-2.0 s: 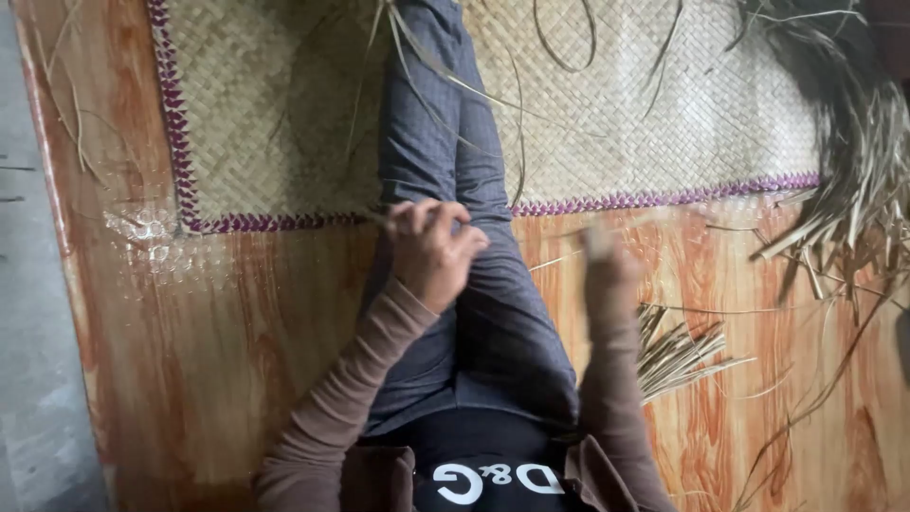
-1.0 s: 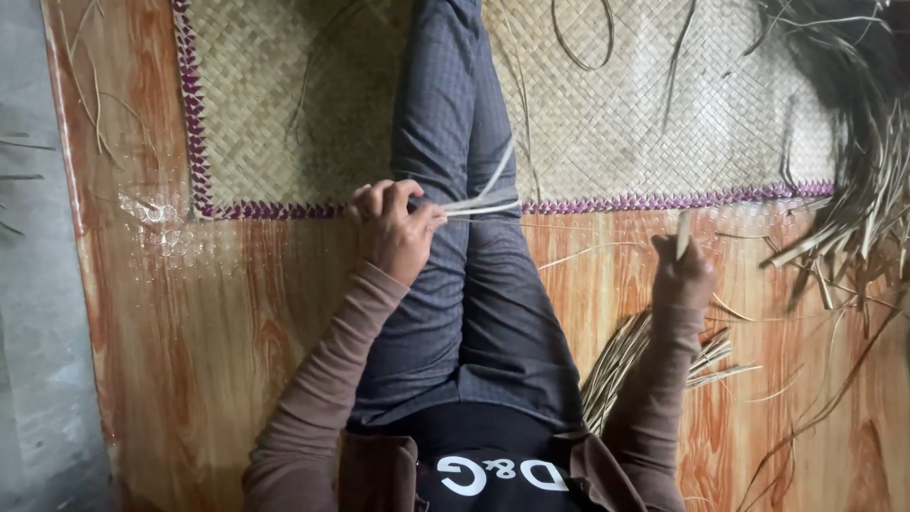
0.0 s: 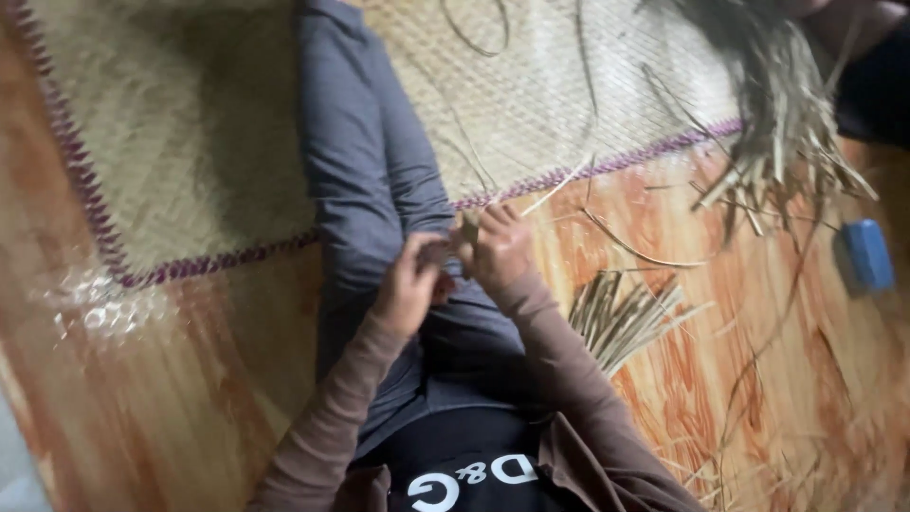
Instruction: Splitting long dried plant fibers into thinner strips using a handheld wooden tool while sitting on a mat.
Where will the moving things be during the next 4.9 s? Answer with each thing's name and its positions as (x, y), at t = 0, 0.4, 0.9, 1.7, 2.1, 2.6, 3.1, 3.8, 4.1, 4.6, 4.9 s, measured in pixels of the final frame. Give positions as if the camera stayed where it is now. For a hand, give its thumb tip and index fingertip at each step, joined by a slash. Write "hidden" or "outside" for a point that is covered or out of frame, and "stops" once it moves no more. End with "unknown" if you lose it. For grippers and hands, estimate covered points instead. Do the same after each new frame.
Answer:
flat wooden stick tool: (468, 245) (487, 256) (483, 253) (557, 228) (509, 254) (512, 250) (548, 221) (493, 255) (499, 258) (521, 236) (544, 224)
long pale split fiber strips: (455, 242) (464, 249) (463, 255) (364, 208) (379, 284) (387, 297) (354, 309) (386, 278) (394, 283) (497, 280) (474, 326)
left hand: (437, 262)/(446, 246) (462, 263)/(457, 239) (457, 267)/(461, 271) (217, 310)/(286, 175) (492, 275)/(482, 273) (483, 288)/(474, 290) (329, 337)/(323, 334) (472, 273)/(466, 280) (476, 272)/(480, 279) (497, 294)/(488, 309) (467, 358)/(462, 367)
right hand: (455, 227)/(463, 227) (479, 233)/(489, 253) (465, 237)/(480, 250) (556, 201)/(550, 223) (483, 240)/(501, 259) (495, 226)/(513, 249) (540, 193)/(545, 217) (469, 238)/(488, 257) (482, 235)/(494, 264) (503, 210)/(516, 240) (536, 197)/(541, 228)

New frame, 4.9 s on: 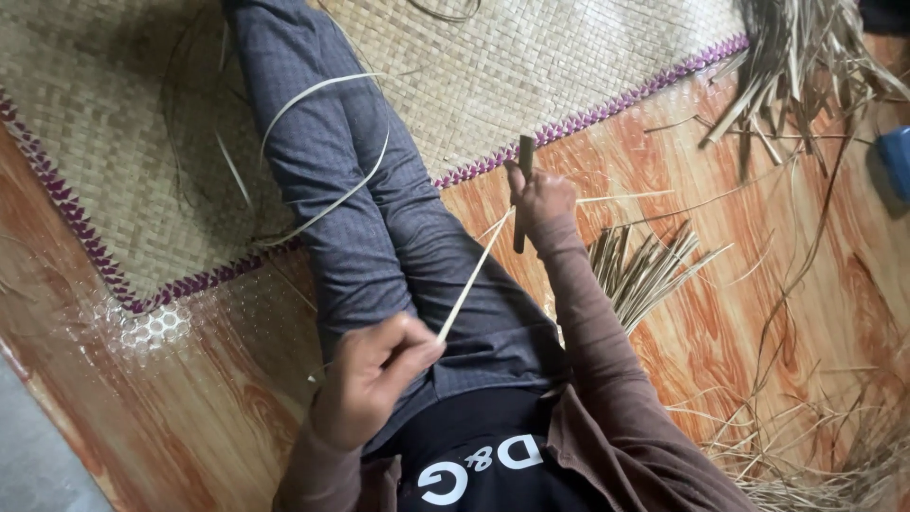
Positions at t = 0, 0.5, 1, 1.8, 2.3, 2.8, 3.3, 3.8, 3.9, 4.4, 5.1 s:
flat wooden stick tool: (523, 193) (489, 224) (465, 236) (538, 167) (546, 233) (475, 240) (561, 171) (592, 185) (645, 177) (538, 257) (495, 204)
long pale split fiber strips: (455, 313) (462, 239) (370, 304) (456, 280) (456, 253) (390, 314) (470, 290) (439, 288) (436, 288) (387, 315) (474, 253)
left hand: (434, 354)/(429, 364) (455, 251)/(452, 229) (448, 264)/(449, 261) (446, 297)/(436, 303) (449, 262)/(447, 263) (460, 265)/(457, 269) (467, 301)/(458, 310) (422, 313)/(418, 312) (417, 311)/(415, 311) (474, 262)/(472, 263) (475, 262)/(466, 270)
right hand: (509, 167)/(522, 198) (465, 204)/(485, 224) (446, 225)/(454, 234) (526, 142)/(538, 166) (565, 194)/(532, 225) (451, 228)/(470, 241) (556, 146)/(561, 163) (588, 188)/(594, 191) (647, 150)/(631, 166) (549, 236)/(544, 209) (479, 185)/(491, 199)

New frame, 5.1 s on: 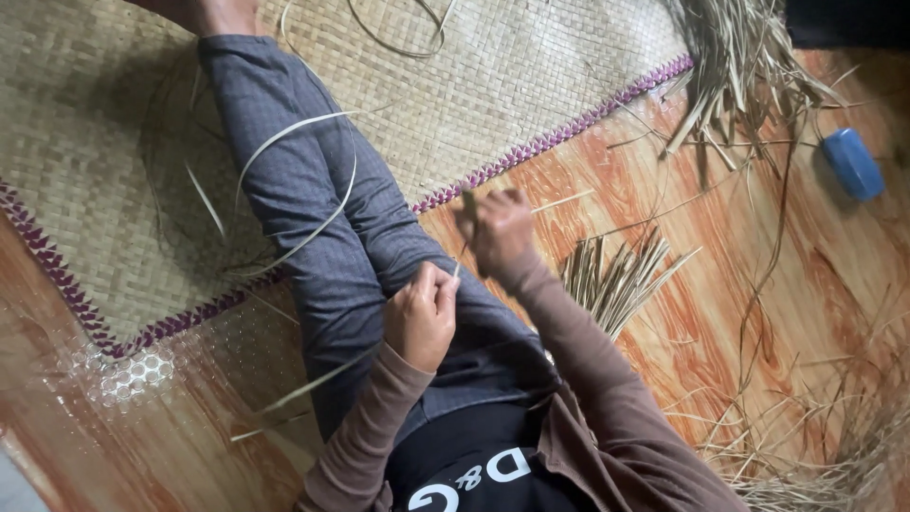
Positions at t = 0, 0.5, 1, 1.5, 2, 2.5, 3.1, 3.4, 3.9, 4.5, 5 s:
flat wooden stick tool: (472, 225) (563, 160) (484, 259) (486, 270) (659, 159) (497, 233) (494, 204) (481, 245) (463, 249) (545, 182) (467, 237)
long pale split fiber strips: (455, 273) (455, 302) (453, 280) (452, 288) (313, 301) (311, 271) (377, 260) (392, 234) (439, 277) (354, 242) (382, 210)
left hand: (456, 281)/(447, 289) (442, 329)/(434, 334) (444, 288)/(443, 291) (442, 289)/(439, 292) (301, 303)/(293, 315) (388, 265)/(378, 271) (380, 271)/(380, 266) (395, 266)/(384, 248) (434, 303)/(434, 297) (77, 393)/(52, 403) (392, 265)/(391, 264)
right hand: (455, 208)/(469, 221) (579, 126)/(579, 114) (461, 256)/(476, 264) (471, 260)/(470, 263) (684, 118)/(673, 141) (533, 185)/(516, 193) (481, 179)/(480, 200) (467, 246)/(460, 240) (439, 237)/(457, 265) (542, 152)/(543, 141) (447, 226)/(444, 235)

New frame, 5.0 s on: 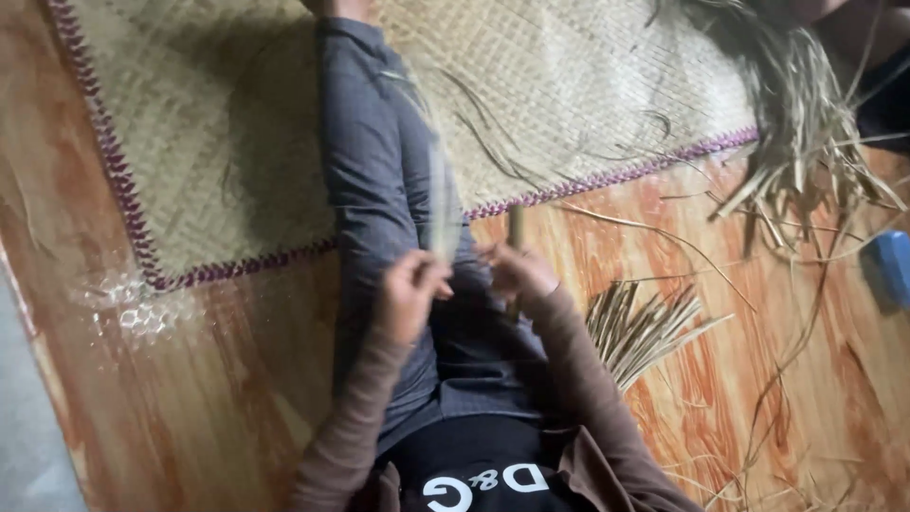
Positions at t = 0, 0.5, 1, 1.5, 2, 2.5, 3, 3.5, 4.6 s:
flat wooden stick tool: (515, 256) (498, 252) (523, 233) (482, 259) (494, 260) (516, 238) (480, 258) (478, 257) (522, 232)
long pale split fiber strips: (442, 213) (472, 266) (441, 299) (458, 249) (458, 261) (395, 271) (449, 257) (448, 265) (416, 296)
left hand: (439, 266)/(438, 266) (459, 300)/(457, 311) (358, 404)/(363, 412) (449, 267)/(435, 253) (428, 294)/(427, 307) (236, 354)/(253, 342) (456, 262)/(444, 271) (447, 272)/(443, 277) (351, 348)/(353, 356)
right hand: (498, 242)/(493, 250) (477, 231)/(471, 236) (526, 198)/(518, 197) (470, 239)/(461, 237) (489, 219)/(483, 220) (514, 208)/(503, 206) (458, 245)/(448, 246) (460, 247)/(452, 252) (505, 203)/(500, 207)

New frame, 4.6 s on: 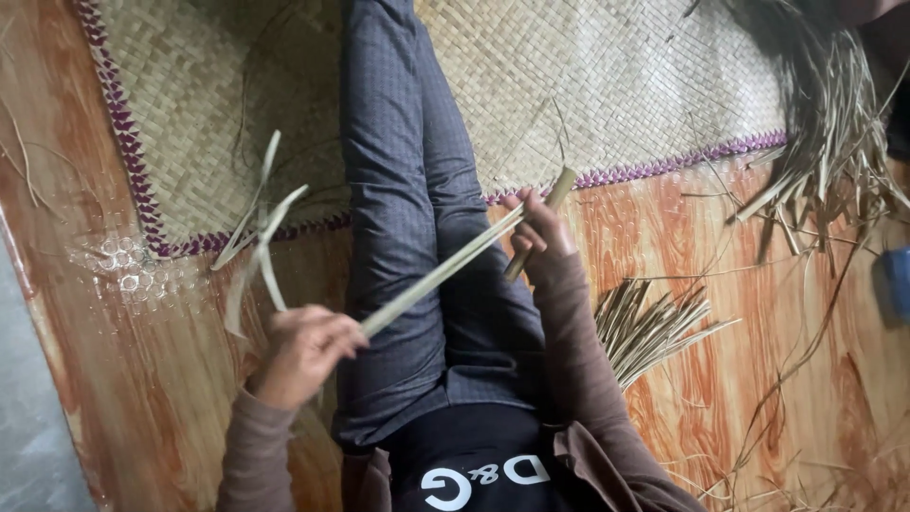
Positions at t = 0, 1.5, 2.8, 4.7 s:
flat wooden stick tool: (540, 223) (558, 206) (476, 248) (501, 277)
long pale split fiber strips: (427, 282) (431, 284) (400, 291) (416, 254)
left hand: (357, 331)/(357, 339) (411, 306)/(403, 326) (466, 252)/(459, 265) (435, 242)/(439, 245)
right hand: (527, 191)/(520, 195) (557, 175)/(549, 172) (483, 251)/(477, 247) (502, 284)/(501, 277)

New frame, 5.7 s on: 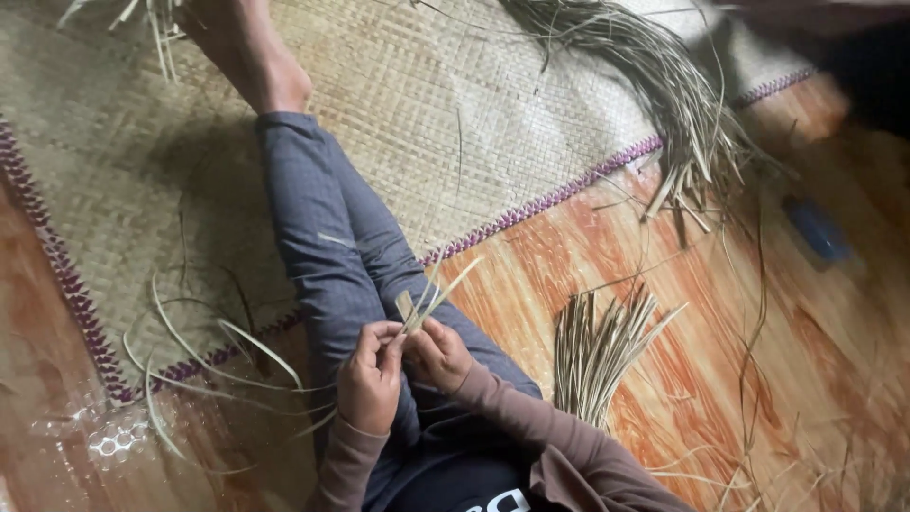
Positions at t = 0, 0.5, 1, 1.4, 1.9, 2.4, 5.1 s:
flat wooden stick tool: (412, 321) (423, 324) (514, 285) (473, 335) (703, 232) (537, 251) (554, 296)
long pale split fiber strips: (391, 341) (394, 348) (352, 334) (387, 330) (357, 316) (360, 291) hidden
left hand: (402, 344)/(398, 330) (397, 352)/(398, 348) (305, 350)/(307, 343) (352, 341)/(361, 337) (320, 329)/(317, 330) (382, 302)/(382, 282) (100, 297)/(82, 313)
right hand: (414, 335)/(403, 338) (431, 326)/(437, 349) (518, 267)/(525, 298) (466, 340)/(449, 302) (612, 233)/(603, 228) (545, 253)/(522, 278) (550, 307)/(533, 293)

